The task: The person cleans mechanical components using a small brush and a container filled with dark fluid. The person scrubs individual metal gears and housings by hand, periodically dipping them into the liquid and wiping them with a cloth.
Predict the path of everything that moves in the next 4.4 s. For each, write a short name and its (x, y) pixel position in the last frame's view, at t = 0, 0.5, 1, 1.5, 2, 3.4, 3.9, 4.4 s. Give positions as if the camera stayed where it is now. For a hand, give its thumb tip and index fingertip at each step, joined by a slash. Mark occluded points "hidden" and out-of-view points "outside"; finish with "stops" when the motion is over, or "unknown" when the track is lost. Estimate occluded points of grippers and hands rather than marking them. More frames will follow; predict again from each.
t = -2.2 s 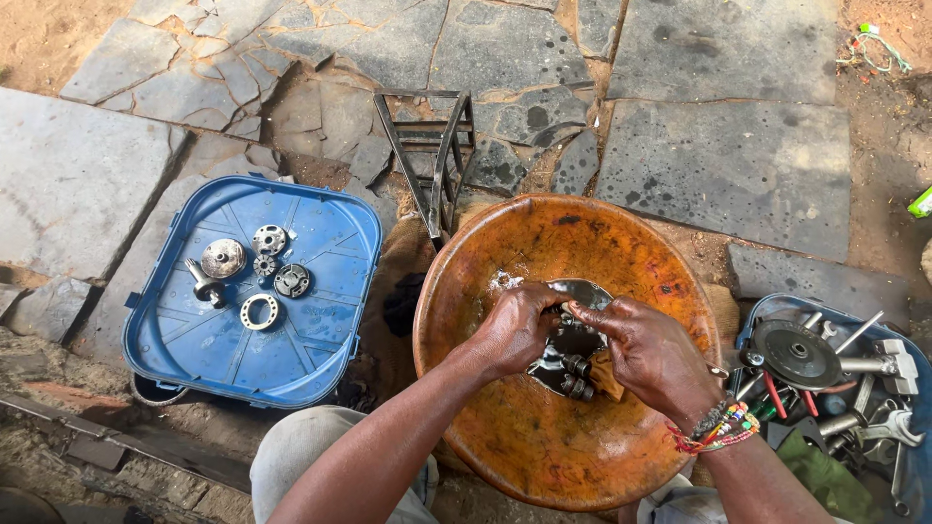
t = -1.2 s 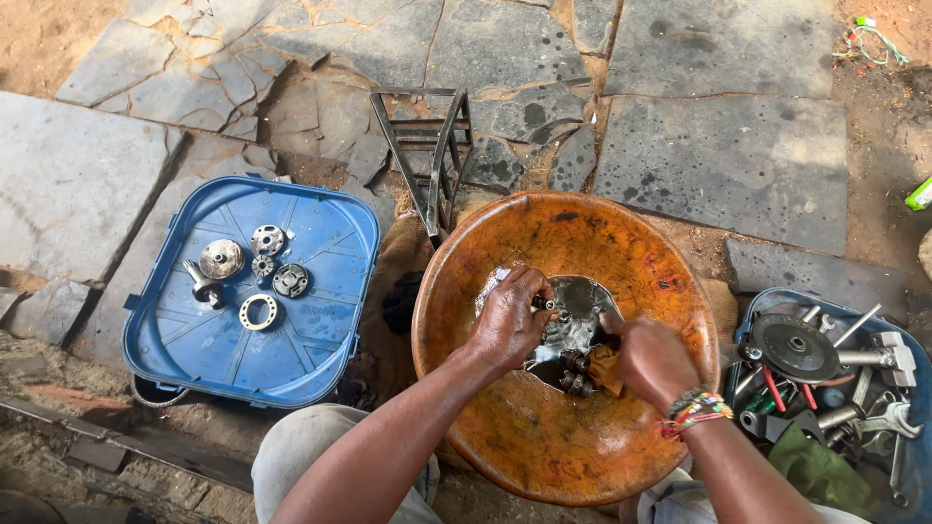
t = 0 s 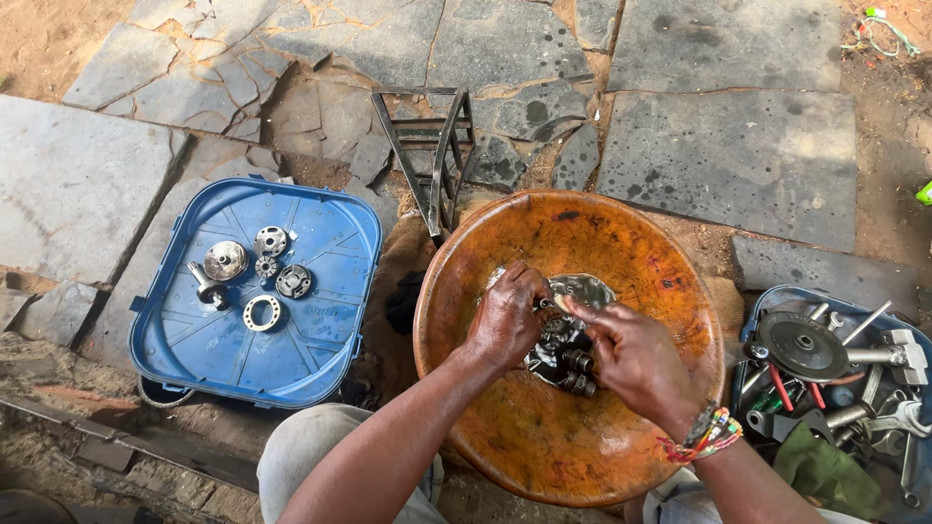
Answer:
white toothbrush: (574, 309) (611, 311) (562, 303) (593, 287) (581, 287) hidden hidden hidden
small cylindrical metal part: (545, 303) (543, 302) (544, 303) (534, 293) (543, 298) (579, 301) (579, 303) (558, 295)
left hand: (525, 306)/(544, 296) (553, 301)/(547, 291) (538, 278)/(553, 283) (528, 271)/(535, 277) (536, 271)/(542, 279) (578, 316)/(575, 298) (581, 315)/(573, 302) (554, 288)/(549, 284)
right hand: (595, 332)/(572, 303) (635, 338)/(607, 314) (602, 326)/(567, 302) (616, 323)/(585, 294) (612, 318)/(589, 296) (591, 313)/(583, 289) (584, 319)/(573, 291) (569, 320)/(568, 295)

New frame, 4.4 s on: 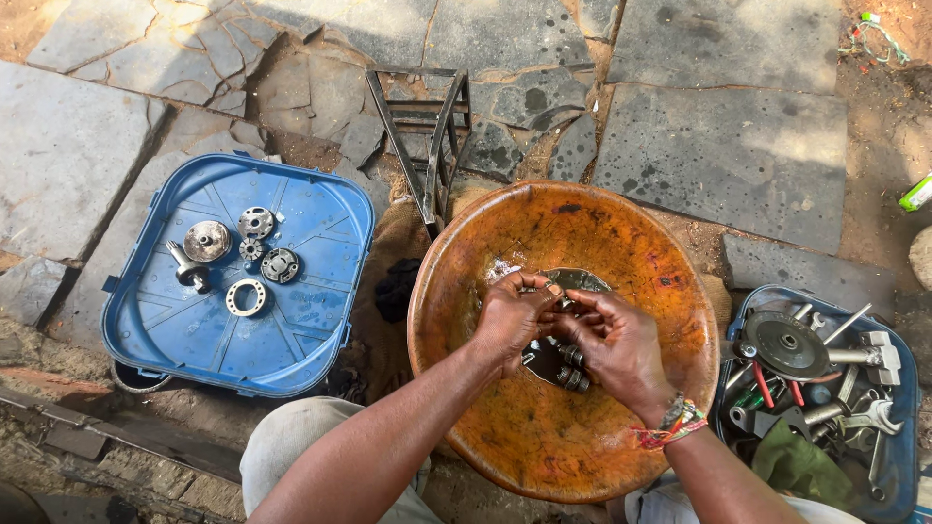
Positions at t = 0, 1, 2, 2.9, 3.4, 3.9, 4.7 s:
orange basin: (562, 342) (556, 345) (550, 323) (557, 327) (556, 332) stops
small cylindrical metal part: (559, 295) hidden (566, 240) (592, 228) (561, 235) (564, 235) (610, 282)
left hand: (554, 288)/(549, 283) (455, 252)/(451, 222) (441, 251)/(446, 213) (449, 225)/(448, 220) (446, 235)/(451, 228) (453, 237)/(455, 238) (456, 238)/(455, 209)
right hand: (570, 321)/(570, 296) (555, 243)/(566, 238) (572, 245)/(571, 234) (580, 233)/(582, 222) (582, 243)/(582, 233) (588, 237)/(585, 231) (621, 276)/(620, 268)

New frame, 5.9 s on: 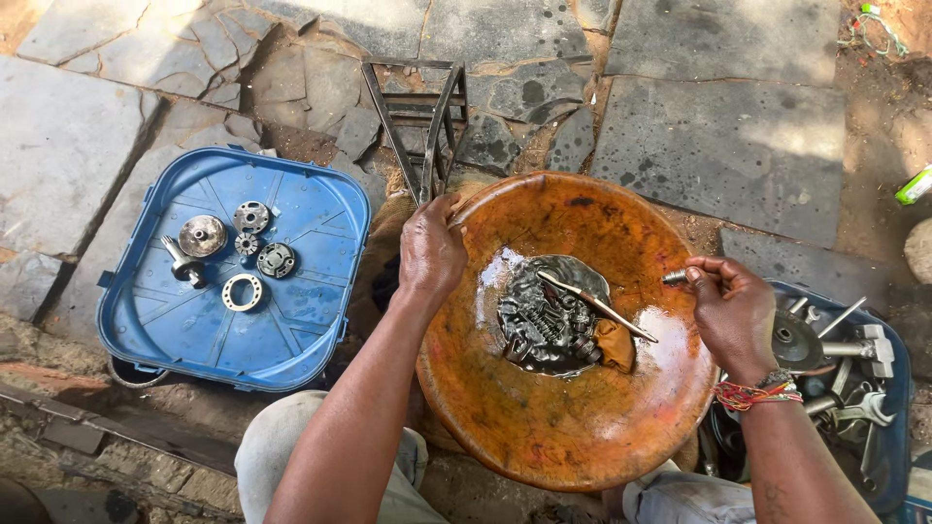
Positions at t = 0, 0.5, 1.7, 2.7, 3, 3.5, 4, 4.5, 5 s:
orange basin: (568, 330) (578, 332) (579, 328) (608, 312) (657, 257) (716, 228) (743, 211) (599, 274) (577, 296)
small cylindrical metal part: (677, 277) (690, 277) (763, 285) hidden hidden hidden hidden hidden hidden
grey bucket with wire handle: hidden hidden hidden (461, 383) (507, 357) (595, 378) (524, 310) hidden hidden
left hand: (451, 227)/(452, 195) (473, 241)/(456, 207) (469, 268)/(470, 252) (463, 274)/(461, 262) (463, 288)/(462, 309) (543, 342)/(522, 358) (532, 392)/(533, 376) (469, 340)/(481, 323) (458, 334)/(467, 317)
right hand: (696, 273)/(692, 264) (705, 272)/(702, 263) (782, 267)/(768, 271) (741, 341)/(720, 334) (804, 323)/(778, 311) (863, 328)/(839, 305) (905, 339)/(883, 306) (740, 337)/(719, 324) (709, 351)/(683, 339)

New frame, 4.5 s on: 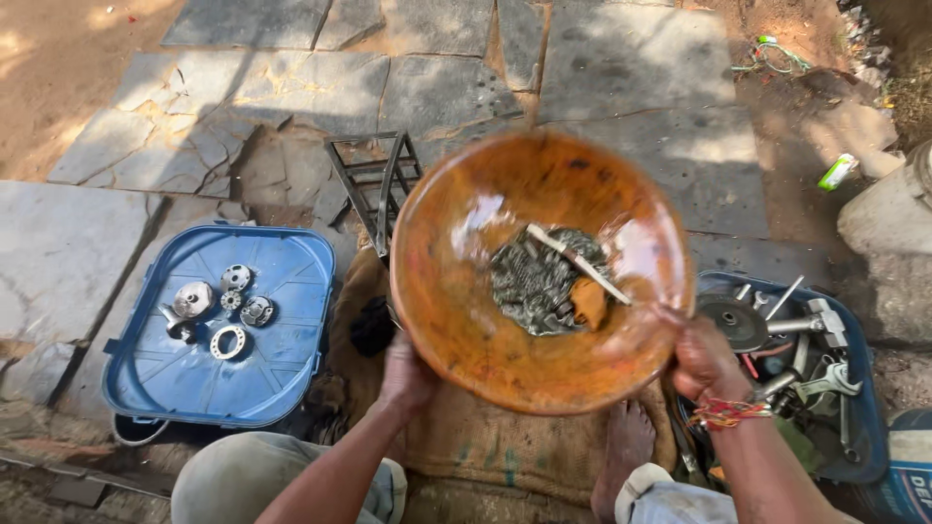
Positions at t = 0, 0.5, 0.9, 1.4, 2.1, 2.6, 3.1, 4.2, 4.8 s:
orange basin: (542, 272) (530, 296) (537, 322) (526, 333) (507, 326) (512, 297) stops
white toothbrush: (578, 263) (578, 263) (578, 263) (578, 263) (578, 263) (578, 263) (578, 263) (578, 263) (507, 234)
small clear bottle of yellowish liquid: hidden hidden (654, 282) (654, 282) (654, 282) (663, 275) (653, 295) (668, 310) hidden
left hand: (439, 341)/(450, 327) (434, 341)/(442, 328) (430, 344)/(439, 339) (407, 293)/(410, 277) (423, 264)/(398, 233) (434, 254)/(417, 215) (440, 251)/(425, 214) (479, 238)/(479, 219) (498, 266)/(522, 283)
right hand: (659, 305)/(646, 300) (633, 320)/(619, 318) (631, 342)/(625, 345) (623, 361)/(618, 372) (668, 312)/(662, 320) (649, 296)/(687, 296) (641, 307)/(672, 304) (692, 342)/(736, 341) (545, 295)/(543, 281)

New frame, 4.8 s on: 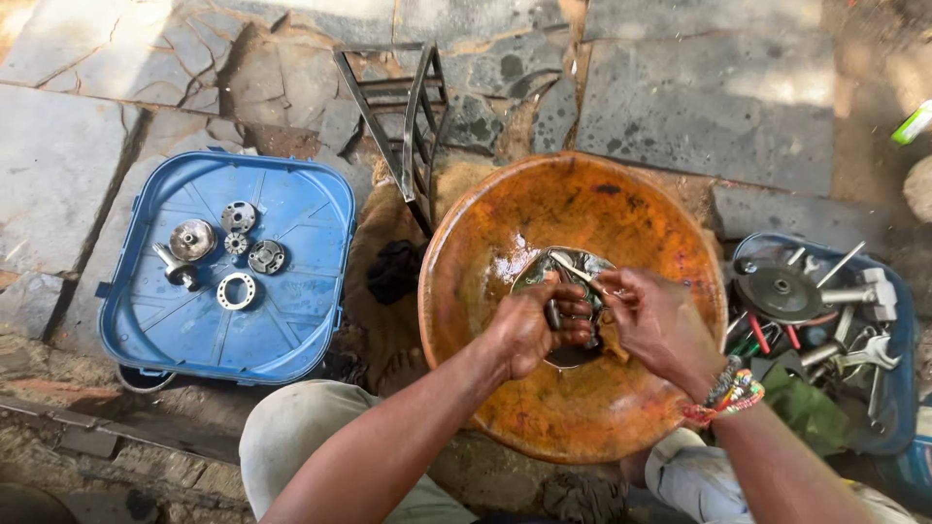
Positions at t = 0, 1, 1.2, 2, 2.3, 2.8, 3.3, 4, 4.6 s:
white toothbrush: (585, 278) (370, 404) stops
orange cloth: (613, 341) (585, 321) (603, 313) (610, 321) (604, 316) (609, 291) (614, 261) (603, 278) (609, 277)
left hand: (547, 271)/(577, 295) (531, 300)/(538, 289) (548, 339)/(560, 316) (547, 345)/(554, 333) (553, 326)/(560, 313) (593, 312)/(596, 304) (580, 272)/(587, 268) (583, 272)/(586, 273) (578, 280)/(582, 283)
right hand: (607, 312)/(604, 291) (605, 328)/(592, 323) (623, 316)/(610, 307) (585, 326)/(602, 281) (579, 308)/(599, 271) (553, 277)/(572, 246) (577, 249)/(586, 228) (590, 263)/(594, 247) (602, 269)/(600, 258)

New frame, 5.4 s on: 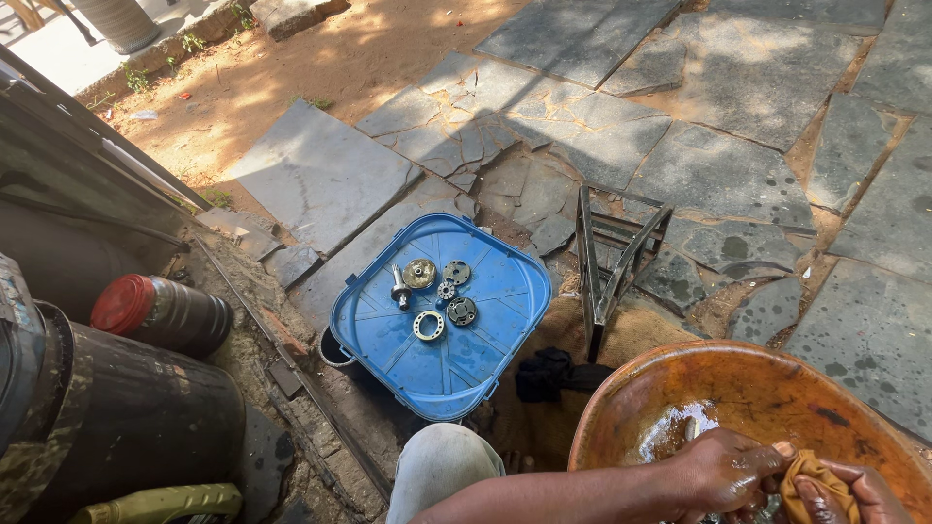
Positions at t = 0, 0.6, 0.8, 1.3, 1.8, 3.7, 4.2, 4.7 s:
small cylindrical metal part: (772, 482) (783, 464) (796, 466) (772, 479) (782, 464) (440, 273) (427, 313) (437, 297)
orange cloth: (815, 488) (820, 498) (833, 502) (808, 508) (833, 503) (806, 504) stops
left hand: (789, 456)/(774, 490) (782, 481)/(784, 447) (795, 487)/(784, 459) (773, 454)/(764, 489) (771, 472)/(779, 459) (449, 282)/(443, 266) (423, 310)/(422, 302) (425, 293)/(431, 287)
right hand: (808, 475)/(815, 465) (819, 483)/(806, 475) (831, 498)/(822, 486) (811, 509)/(814, 486) (823, 513)/(822, 499) unknown

